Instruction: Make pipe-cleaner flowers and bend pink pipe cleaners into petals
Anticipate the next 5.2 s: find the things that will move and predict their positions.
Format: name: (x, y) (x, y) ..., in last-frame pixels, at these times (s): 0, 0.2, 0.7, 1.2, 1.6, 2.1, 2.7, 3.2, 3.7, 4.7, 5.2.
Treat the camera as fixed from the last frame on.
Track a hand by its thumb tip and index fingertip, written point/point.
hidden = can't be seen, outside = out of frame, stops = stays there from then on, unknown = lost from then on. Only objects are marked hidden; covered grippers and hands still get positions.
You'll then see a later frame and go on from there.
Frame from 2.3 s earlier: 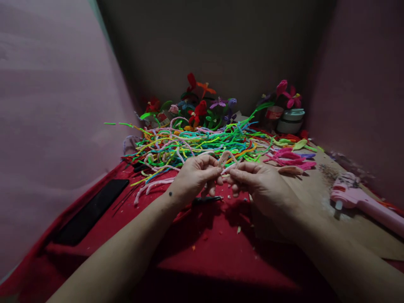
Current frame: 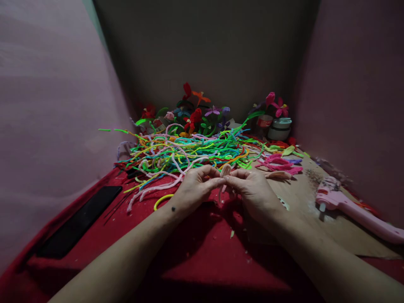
pale pink pipe-cleaner petal: (225, 175) (224, 176) (218, 184) (220, 186) (218, 184) (221, 184) (215, 185) (212, 183) (215, 183) (214, 193) (212, 199)
left hand: (227, 180)/(223, 185) (225, 179)/(222, 185) (220, 176)/(220, 181) (218, 176)/(218, 180) (219, 175)/(214, 183) (221, 179)/(218, 184) (219, 175)/(211, 185) (211, 171)/(207, 182) (214, 175)/(214, 184) (211, 182)/(215, 187) (204, 192)/(213, 197)
right hand: (223, 175)/(227, 187) (221, 180)/(225, 189) (215, 185)/(217, 195) (217, 190)/(222, 204) (218, 184)/(219, 202) (219, 183)/(220, 199) (211, 189)/(219, 199) (209, 183)/(214, 199) (213, 185)/(214, 195) (210, 193)/(216, 204) (210, 203)/(214, 211)

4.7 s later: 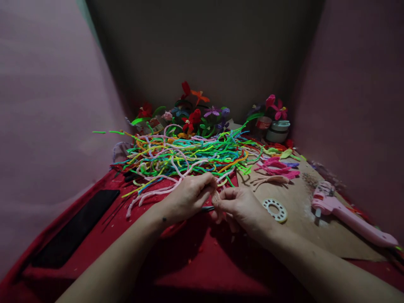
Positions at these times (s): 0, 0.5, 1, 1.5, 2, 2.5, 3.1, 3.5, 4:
pale pink pipe-cleaner petal: (216, 200) (214, 207) (217, 198) (220, 188) (224, 187) (224, 186) (224, 185) (224, 186) (220, 188)
left hand: (213, 189)/(217, 193) (206, 199)/(214, 204) (219, 186)/(214, 193) (222, 188)/(218, 192) (223, 189)/(218, 194) (224, 196)/(222, 199) (221, 190)/(220, 195) (218, 191)/(217, 201) (217, 191)/(216, 199)
right hand: (212, 200)/(218, 212) (212, 211)/(217, 219) (212, 203)/(220, 213) (217, 194)/(217, 204) (218, 194)/(222, 192) (222, 191)/(226, 190) (221, 185)/(225, 192) (220, 188)/(223, 194) (220, 192)/(222, 198)

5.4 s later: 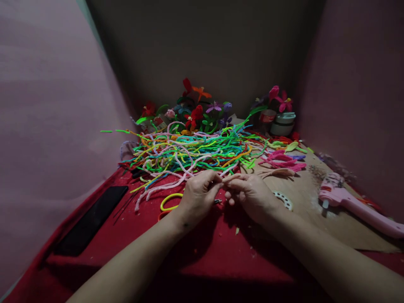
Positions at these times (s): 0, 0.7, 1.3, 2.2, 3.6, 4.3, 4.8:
left hand: (221, 183)/(223, 187) (228, 186)/(223, 190) (228, 183)/(222, 186) (233, 189)/(228, 181) (219, 185)/(220, 188) (219, 171)/(216, 180) (232, 187)/(229, 189)
right hand: (227, 186)/(223, 184) (231, 186)/(226, 186) (229, 187)/(225, 185) (232, 168)/(230, 185) (220, 180)/(229, 189) (221, 178)/(229, 187) (224, 176)/(231, 185)

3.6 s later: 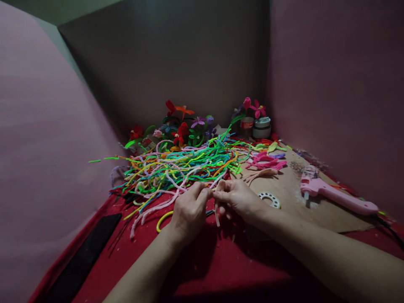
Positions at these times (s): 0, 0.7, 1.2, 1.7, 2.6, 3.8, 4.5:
pale pink pipe-cleaner petal: (215, 195) (215, 192) (219, 185) (215, 187) (217, 185) (213, 191) (215, 190)
left hand: (210, 196)/(212, 198) (206, 183)/(206, 192) (221, 196)/(219, 199) (209, 186)/(209, 192) (213, 189)/(212, 191) (209, 194)/(212, 201) (213, 196)/(212, 204)
right hand: (208, 192)/(219, 198) (210, 189)/(218, 196) (212, 187)/(220, 194) (211, 195)/(211, 195) (214, 191)/(214, 193) (212, 193)/(211, 197) (216, 191)/(211, 196)

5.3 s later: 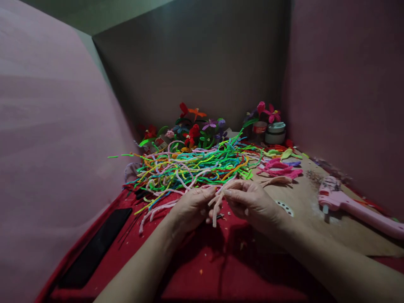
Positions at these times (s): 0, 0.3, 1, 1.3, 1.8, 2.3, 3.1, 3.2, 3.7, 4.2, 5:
pale pink pipe-cleaner petal: (221, 194) (222, 194) (227, 191) (223, 191) (217, 172) (264, 173) (265, 168) (267, 169) (270, 178) stops
left hand: (215, 188)/(220, 204) (222, 200)/(227, 216) (218, 205)/(223, 202) (218, 202)/(224, 202) (216, 181)/(215, 191) (263, 177)/(259, 177) (261, 178)/(255, 179) (264, 179)/(257, 176) (196, 172)/(199, 173) (186, 188)/(188, 191) (178, 187)/(177, 191)
right hand: (226, 191)/(226, 198) (223, 196)/(222, 203) (223, 189)/(229, 199) (226, 184)/(227, 194) (226, 187)/(225, 207) (211, 251)/(219, 251) (210, 256)/(218, 253) (210, 254)/(219, 251) (213, 255)/(230, 256) (212, 253)/(229, 255) (198, 252)/(213, 256)

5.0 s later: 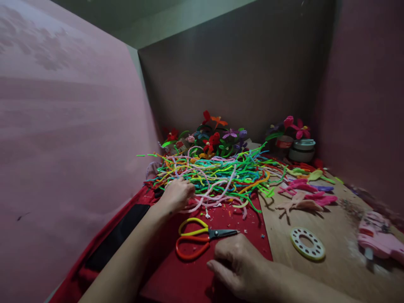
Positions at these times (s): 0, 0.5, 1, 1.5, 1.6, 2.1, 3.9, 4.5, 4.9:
left hand: (195, 193)/(193, 196) (202, 164)/(203, 164) (200, 162)/(202, 164) (195, 160)/(195, 163) (203, 157)/(204, 157) (247, 168)/(250, 168) (245, 160)/(247, 161) (242, 164)/(246, 168) (241, 164)/(244, 164)
right hand: (214, 266)/(229, 276) (214, 268)/(224, 277) (211, 270)/(220, 275) (208, 268)/(219, 274) (207, 268)/(217, 273) (207, 267)/(217, 270) (256, 163)/(255, 162) (265, 141)/(266, 144) (267, 146)/(272, 150)

